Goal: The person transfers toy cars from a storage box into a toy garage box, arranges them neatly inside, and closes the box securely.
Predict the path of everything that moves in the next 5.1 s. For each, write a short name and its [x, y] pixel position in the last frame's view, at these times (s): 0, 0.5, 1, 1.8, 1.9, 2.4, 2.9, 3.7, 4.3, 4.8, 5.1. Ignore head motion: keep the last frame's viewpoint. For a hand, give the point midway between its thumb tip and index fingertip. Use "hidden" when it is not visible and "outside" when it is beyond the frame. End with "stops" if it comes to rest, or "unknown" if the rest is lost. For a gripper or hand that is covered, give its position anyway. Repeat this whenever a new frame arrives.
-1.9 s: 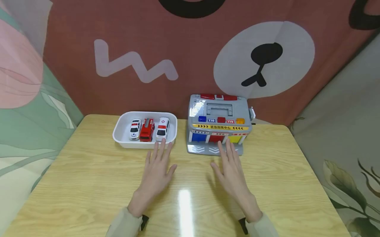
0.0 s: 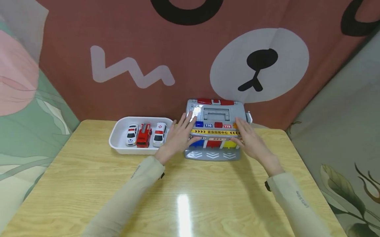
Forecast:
yellow toy garage door: [230, 144] [230, 144] [233, 148] [238, 147] stops

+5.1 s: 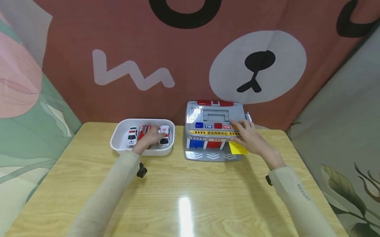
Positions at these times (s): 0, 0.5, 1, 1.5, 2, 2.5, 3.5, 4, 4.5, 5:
white toy ambulance: [164, 136] [165, 136] [167, 136] [166, 135] [165, 132] [165, 128] [171, 133] [172, 146] [178, 156] [188, 161]
left hand: [164, 133] [165, 139] [167, 140] [165, 140] [164, 138] [163, 133] [169, 138] [171, 151] [177, 160] [186, 165]

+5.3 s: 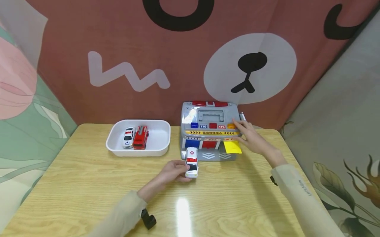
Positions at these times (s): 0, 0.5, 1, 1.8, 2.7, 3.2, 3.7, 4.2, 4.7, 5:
white toy ambulance: [192, 163] [202, 163] [217, 164] [227, 161] [227, 159] [229, 157] [227, 155] [226, 153] [225, 151] hidden
left hand: [191, 166] [201, 168] [216, 170] [226, 168] [226, 163] [228, 162] [227, 159] [226, 155] [226, 153] [225, 150]

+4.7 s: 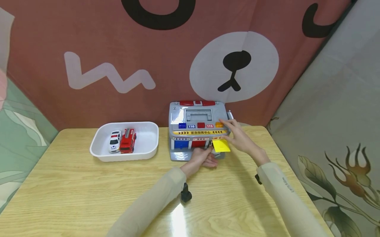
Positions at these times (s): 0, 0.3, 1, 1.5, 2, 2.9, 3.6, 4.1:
left hand: [215, 152] [215, 148] [213, 147] [213, 146] [212, 146] [210, 152] [191, 134] [185, 129]

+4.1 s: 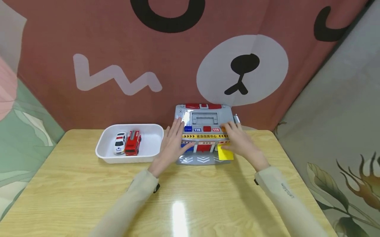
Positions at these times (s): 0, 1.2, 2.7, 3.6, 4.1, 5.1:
yellow toy garage door: [226, 153] [219, 149] [220, 147] hidden hidden [219, 149]
right hand: [222, 136] [220, 135] [217, 136] [207, 131] [206, 131] unknown

